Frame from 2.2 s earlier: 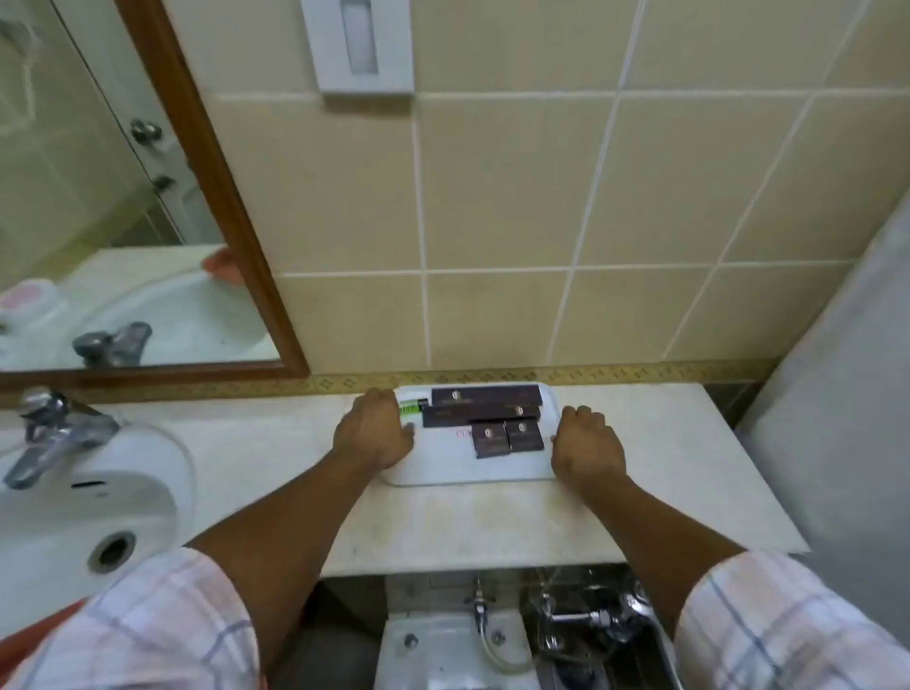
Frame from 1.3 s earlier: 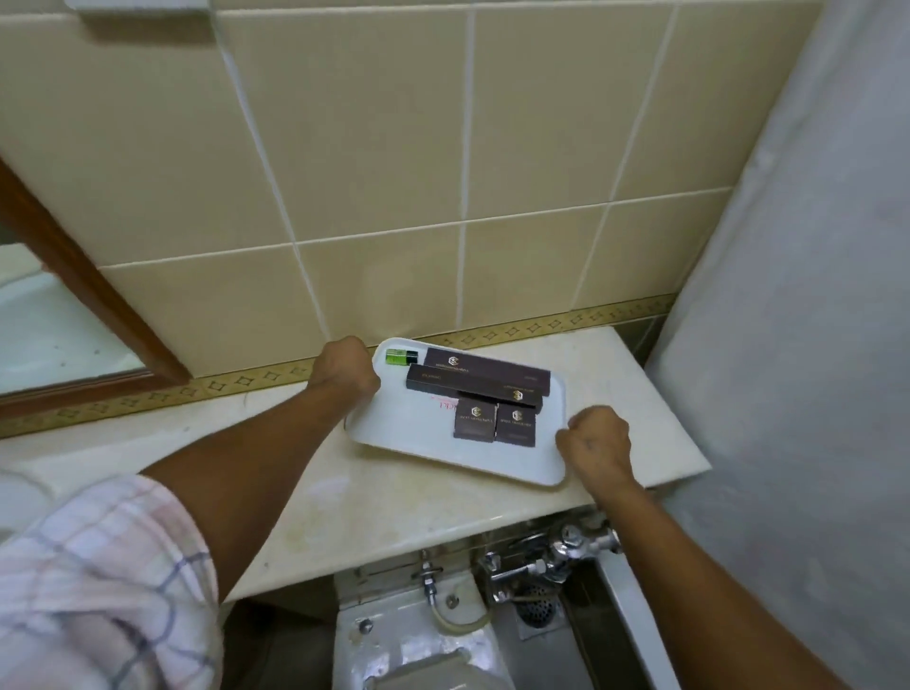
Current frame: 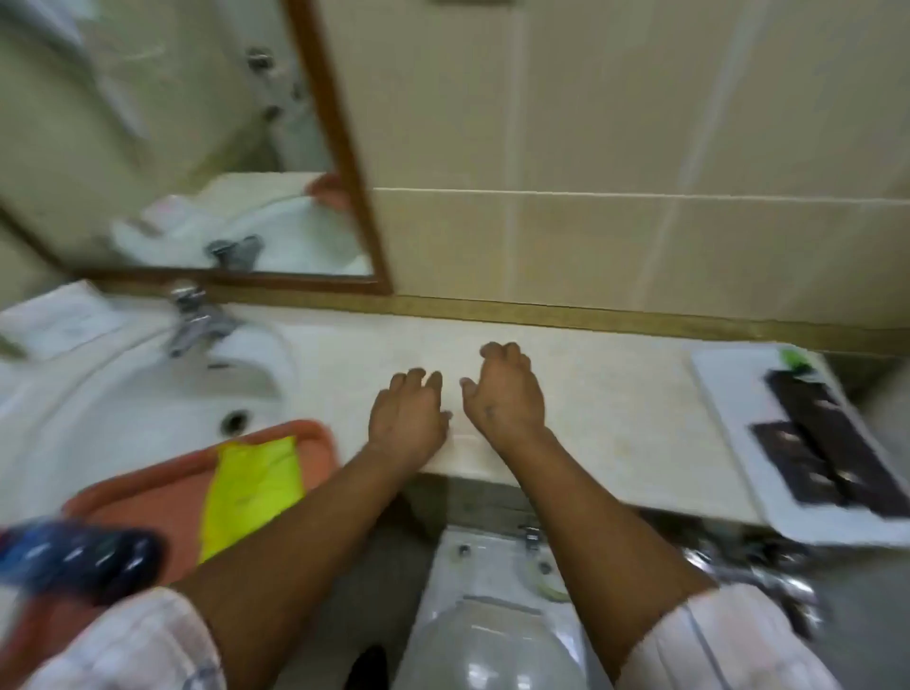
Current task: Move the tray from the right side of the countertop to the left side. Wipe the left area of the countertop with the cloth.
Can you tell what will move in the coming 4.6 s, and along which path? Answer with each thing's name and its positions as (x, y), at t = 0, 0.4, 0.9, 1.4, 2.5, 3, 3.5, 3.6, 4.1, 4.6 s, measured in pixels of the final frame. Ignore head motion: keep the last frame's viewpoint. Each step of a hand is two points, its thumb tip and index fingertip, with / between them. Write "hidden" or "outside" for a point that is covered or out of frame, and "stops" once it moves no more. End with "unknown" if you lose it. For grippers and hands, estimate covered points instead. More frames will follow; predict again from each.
yellow cleaning cloth: (252, 494) (247, 531) (270, 501) (592, 429) (527, 432) (455, 369) (440, 381) (440, 376) (634, 400) (557, 426)
left hand: (448, 414)/(436, 381) (259, 536)/(217, 539) (272, 498)/(267, 489) (585, 430)/(567, 424) (403, 347)/(406, 327) stops
right hand: (465, 378)/(486, 354) (232, 496)/(260, 457) (259, 456)/(283, 436) (586, 380)/(612, 366) (507, 434)/(522, 405) (436, 353)/(444, 330) (417, 382)/(425, 355) (419, 361)/(428, 336) (621, 378)/(624, 352) (541, 420)/(551, 388)

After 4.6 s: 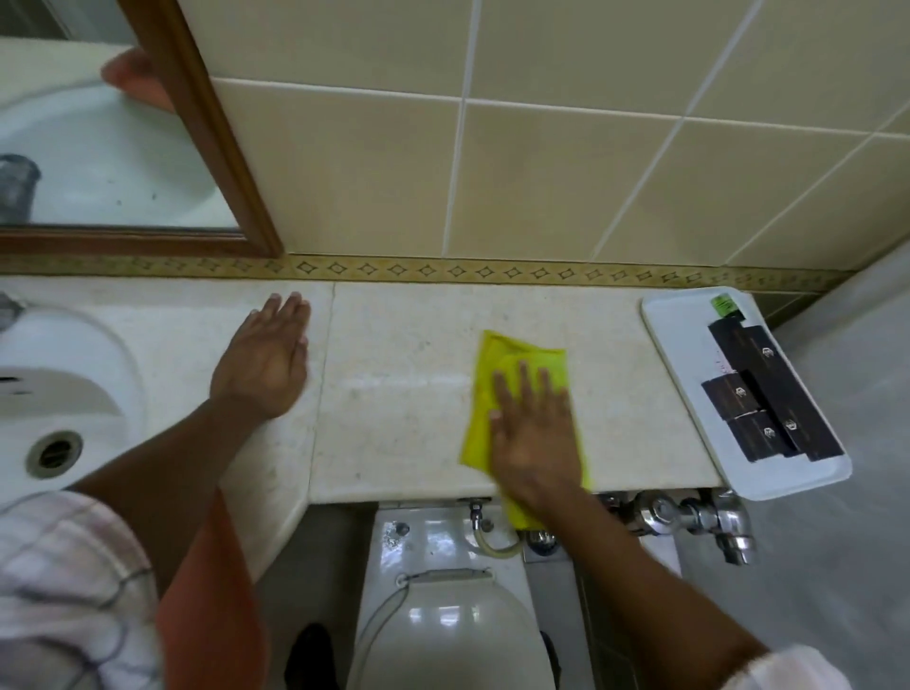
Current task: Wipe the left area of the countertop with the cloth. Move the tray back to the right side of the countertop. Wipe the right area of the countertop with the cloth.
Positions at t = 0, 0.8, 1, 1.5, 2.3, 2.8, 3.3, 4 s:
white tray with toiletries: (742, 393) (742, 393) (742, 393) (742, 393) (741, 397) (540, 349) (490, 351) (490, 351)
yellow cleaning cloth: (522, 423) (527, 434) (531, 448) (289, 358) (288, 345) (288, 338) (295, 355) (353, 401)
left hand: (305, 336)/(303, 302) (462, 345)/(437, 304) (541, 419)/(519, 390) (281, 299)/(275, 297) (671, 299)/(669, 296) (422, 347)/(411, 337) (286, 304)/(221, 285) (334, 344)/(351, 313)
right hand: (497, 411)/(503, 367) (543, 436)/(577, 406) (512, 458)/(540, 462) (294, 359)/(327, 361) (831, 493)/(835, 492) (654, 357)/(650, 360) (373, 385)/(365, 367) (344, 421)/(376, 425)

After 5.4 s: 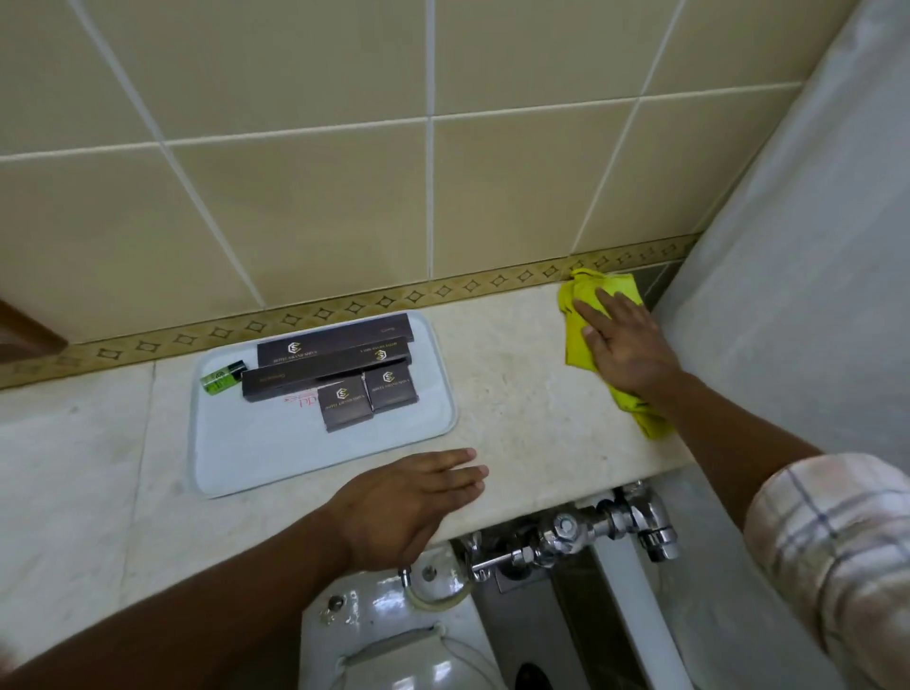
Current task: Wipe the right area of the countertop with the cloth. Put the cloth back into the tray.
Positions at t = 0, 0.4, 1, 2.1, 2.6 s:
yellow cleaning cloth: (611, 346) (541, 411) (545, 423) outside outside
left hand: (444, 509)/(484, 480) (442, 515)/(481, 484) (458, 509)/(483, 489) outside outside
right hand: (590, 331)/(582, 305) (506, 411)/(497, 373) (522, 423)/(520, 381) outside outside

